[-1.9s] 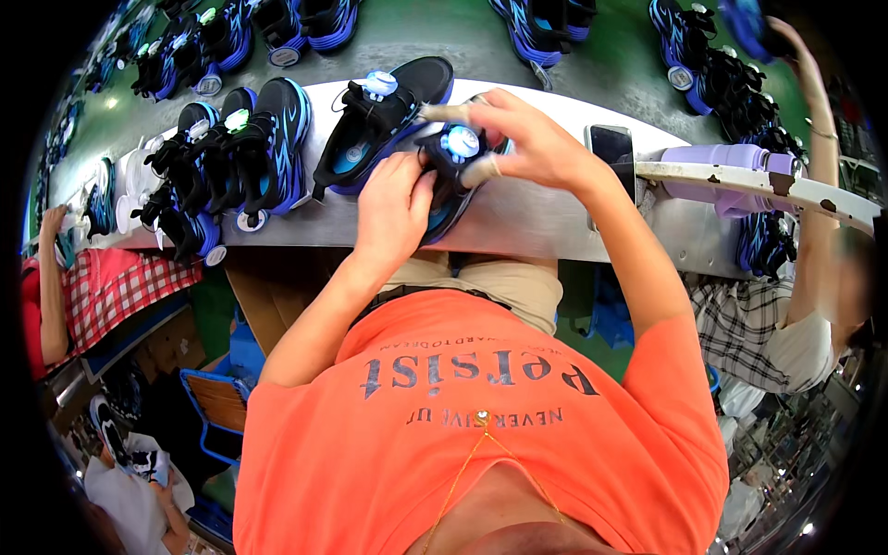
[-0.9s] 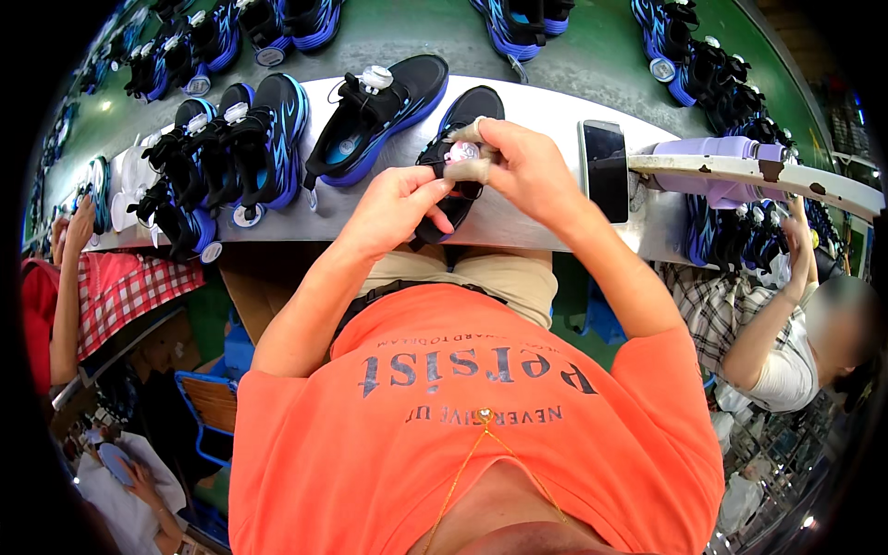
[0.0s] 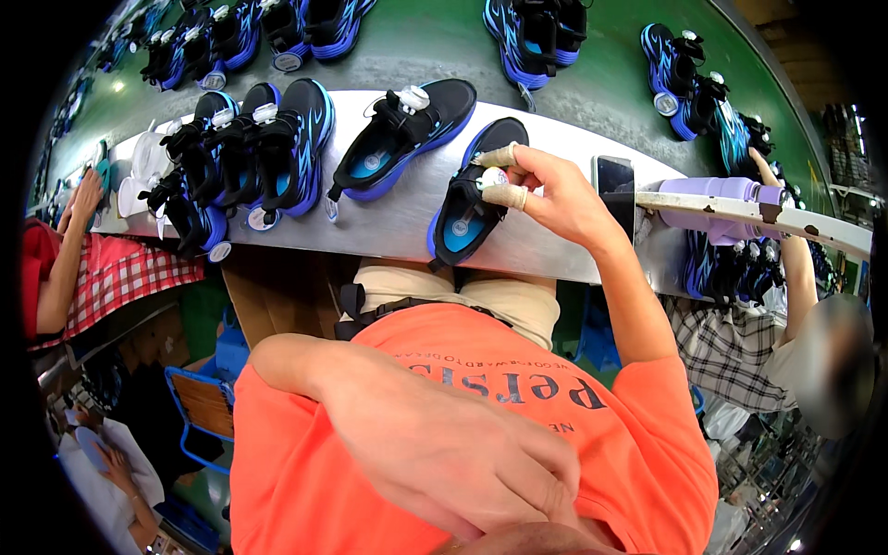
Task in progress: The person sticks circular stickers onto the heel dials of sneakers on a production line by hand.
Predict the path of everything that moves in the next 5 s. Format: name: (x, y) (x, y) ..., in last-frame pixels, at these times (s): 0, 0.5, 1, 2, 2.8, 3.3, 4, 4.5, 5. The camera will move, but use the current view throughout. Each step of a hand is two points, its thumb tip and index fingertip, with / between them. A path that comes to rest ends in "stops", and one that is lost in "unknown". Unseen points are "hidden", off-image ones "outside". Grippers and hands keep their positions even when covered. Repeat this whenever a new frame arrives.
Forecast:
black and blue sneaker with dial: (477, 191) (482, 205) (482, 205) (482, 205) (482, 205) (497, 218) (509, 226) (513, 234) (506, 233)
black and blue sneaker with dial: (402, 136) (402, 136) (414, 162) (425, 163) (440, 202) stops
left hand: (489, 537)/(518, 531) (366, 219)/(382, 231) (383, 142)/(385, 132) (420, 187)/(433, 195) (415, 218)/(420, 231) (470, 220)/(475, 195) (487, 247)/(505, 248) (502, 259)/(523, 261) (491, 257)/(511, 265)
right hand: (491, 199)/(487, 167) (515, 150)/(505, 133) (438, 177)/(407, 145) (444, 178)/(434, 155) (518, 228)/(487, 192) (505, 219)/(501, 180) (515, 243)/(500, 208) (510, 251)/(501, 219) (499, 250)/(494, 214)

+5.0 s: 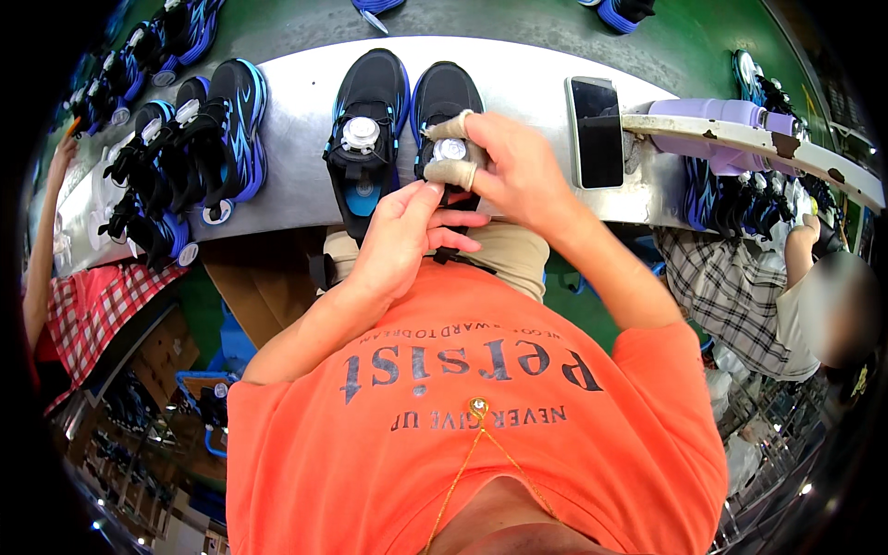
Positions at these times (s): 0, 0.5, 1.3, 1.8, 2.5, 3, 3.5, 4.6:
black and blue sneaker with dial: (447, 150) (451, 150) (426, 139) stops
black and blue sneaker with dial: (366, 136) (366, 136) (371, 139) (372, 165) (371, 163) (364, 154) (356, 147) (354, 139)
left hand: (435, 178)/(466, 184) (448, 187)/(473, 186) (380, 128)/(373, 98) (381, 160)/(383, 118) (376, 163)/(379, 106) (314, 154)/(331, 142) (347, 179)/(380, 179) (345, 172)/(377, 177)
right hand: (445, 169)/(433, 132) (450, 175)/(447, 139) (399, 60)/(389, 30) (349, 82)/(347, 69) (353, 77)/(344, 71) (369, 79)/(351, 59) (363, 159)/(348, 133) (372, 158)/(354, 133)

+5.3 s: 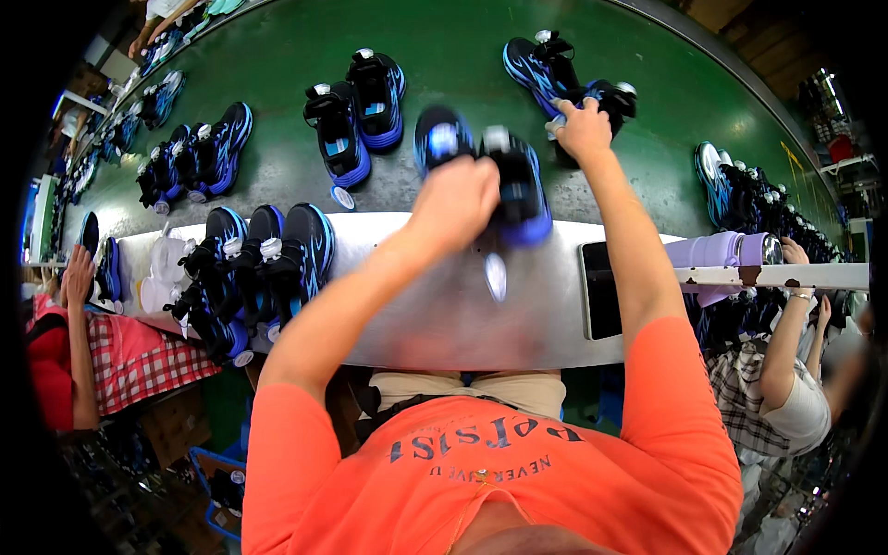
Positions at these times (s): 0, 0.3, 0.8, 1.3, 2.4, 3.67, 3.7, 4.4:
black and blue sneaker with dial: (516, 187) (490, 136) stops
black and blue sneaker with dial: (447, 155) (457, 106) stops
black and blue sneaker with dial: (377, 100) (383, 92) (473, 283) (472, 296) (497, 329) (489, 338) stops
black and blue sneaker with dial: (337, 133) (339, 125) (397, 264) (394, 288) (394, 288) (428, 309) stops
black and blue sneaker with dial: (597, 118) (585, 131) stops
left hand: (490, 182)/(485, 181) (384, 122)/(369, 104) (425, 337)/(422, 315) (440, 311)/(433, 293) (482, 344)/(488, 353) (390, 295)/(386, 305) (389, 298)/(385, 310) (421, 331)/(428, 337)
right hand: (550, 125)/(557, 105) (553, 179)/(554, 157) (544, 248)/(531, 216) (494, 317)/(454, 265) (504, 336)/(494, 306) (456, 320)/(422, 294) (456, 320)/(422, 292) (435, 319)/(423, 290)

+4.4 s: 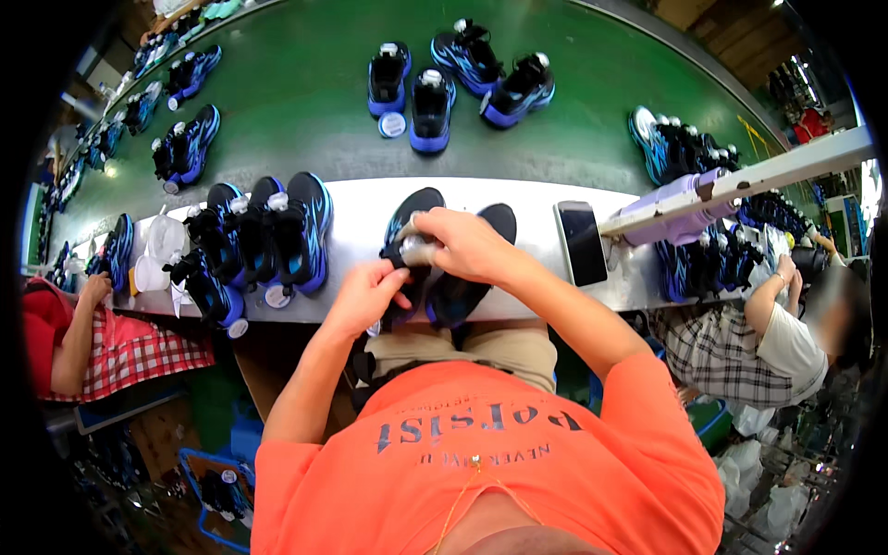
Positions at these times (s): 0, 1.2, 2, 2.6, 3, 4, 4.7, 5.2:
black and blue sneaker with dial: (411, 250) (407, 250) (407, 250) (415, 250) (415, 284) (416, 283) (418, 270) (419, 267)
left hand: (404, 277)/(411, 285) (447, 296)/(451, 294) (464, 293)/(476, 298) (430, 259)/(424, 237) (419, 276)/(430, 245) (412, 284)/(432, 265) (369, 262)/(382, 271) (403, 286)/(420, 295)
right hand: (416, 258)/(404, 233) (469, 273)/(472, 252) (475, 279)/(467, 254) (447, 216)/(444, 191) (396, 211)/(391, 198) (398, 213)/(392, 199) (425, 201)/(414, 181) (425, 278)/(411, 260)

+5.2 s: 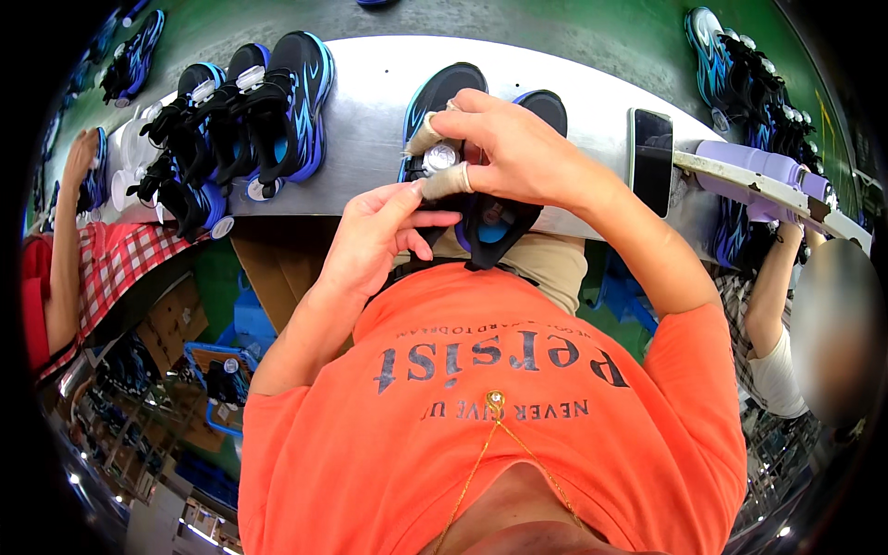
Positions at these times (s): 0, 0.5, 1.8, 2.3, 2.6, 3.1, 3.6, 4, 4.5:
black and blue sneaker with dial: (513, 187) (513, 187) (610, 1) outside stops
black and blue sneaker with dial: (438, 155) (449, 155) outside outside stops
black and blue sneaker with dial: outside outside outside outside (528, 46) (478, 152) (499, 156) (504, 150) (510, 148)
black and blue sneaker with dial: hidden hidden outside outside (461, 17) (414, 88) stops
left hand: (415, 183)/(437, 192) (425, 186)/(448, 189) (617, 53)/(607, 23) outside (458, 85)/(468, 72) (439, 172)/(441, 147) (460, 146)/(445, 153) (488, 179)/(490, 188) (497, 185)/(492, 193)
right hand: (445, 176)/(429, 149) (468, 183)/(445, 155) (651, 13)/outside outside (516, 124)/(497, 72) (540, 176)/(512, 113) (512, 174)/(495, 141) (515, 168)/(523, 143) (512, 178)/(515, 145)

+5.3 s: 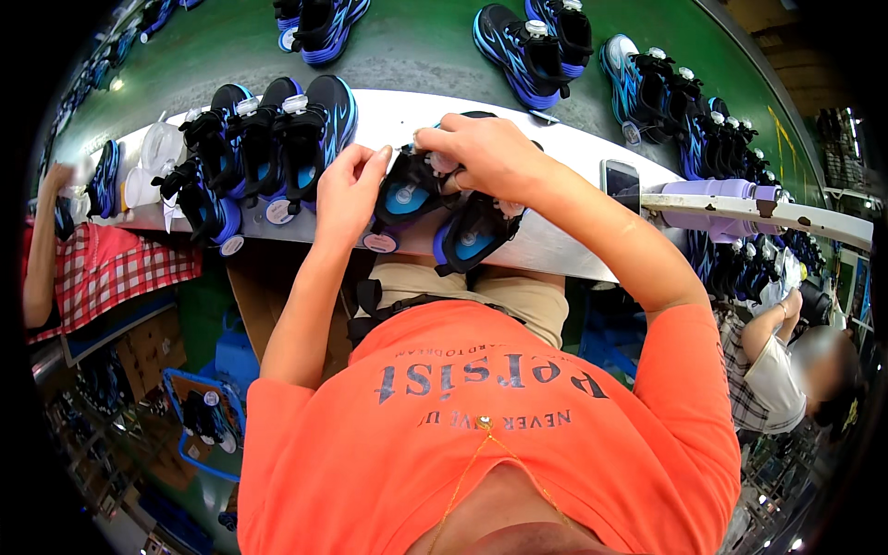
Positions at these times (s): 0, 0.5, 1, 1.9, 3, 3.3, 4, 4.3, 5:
black and blue sneaker with dial: (486, 222) (486, 222) (486, 222) (507, 229) (521, 226) (523, 225) (528, 230) (531, 230) (531, 239)
black and blue sneaker with dial: (423, 178) (430, 182) (447, 168) (456, 202) (451, 201) (451, 201) (451, 201) (451, 201) (446, 229)
left hand: (393, 161)/(389, 173) (424, 187)/(414, 202) (428, 196)/(419, 203) (449, 216)/(465, 188) (515, 255)/(524, 255) (516, 255)/(525, 255) (519, 257)/(527, 258) (520, 255)/(529, 257) (466, 231)/(476, 201)
right hand: (454, 182)/(424, 147) (447, 183)/(425, 152) (437, 176)/(446, 158) (511, 247)/(511, 213) (527, 256)/(522, 219) (531, 250)/(525, 216) (527, 249)/(522, 217) (538, 243)/(523, 216) (424, 159)/(412, 136)

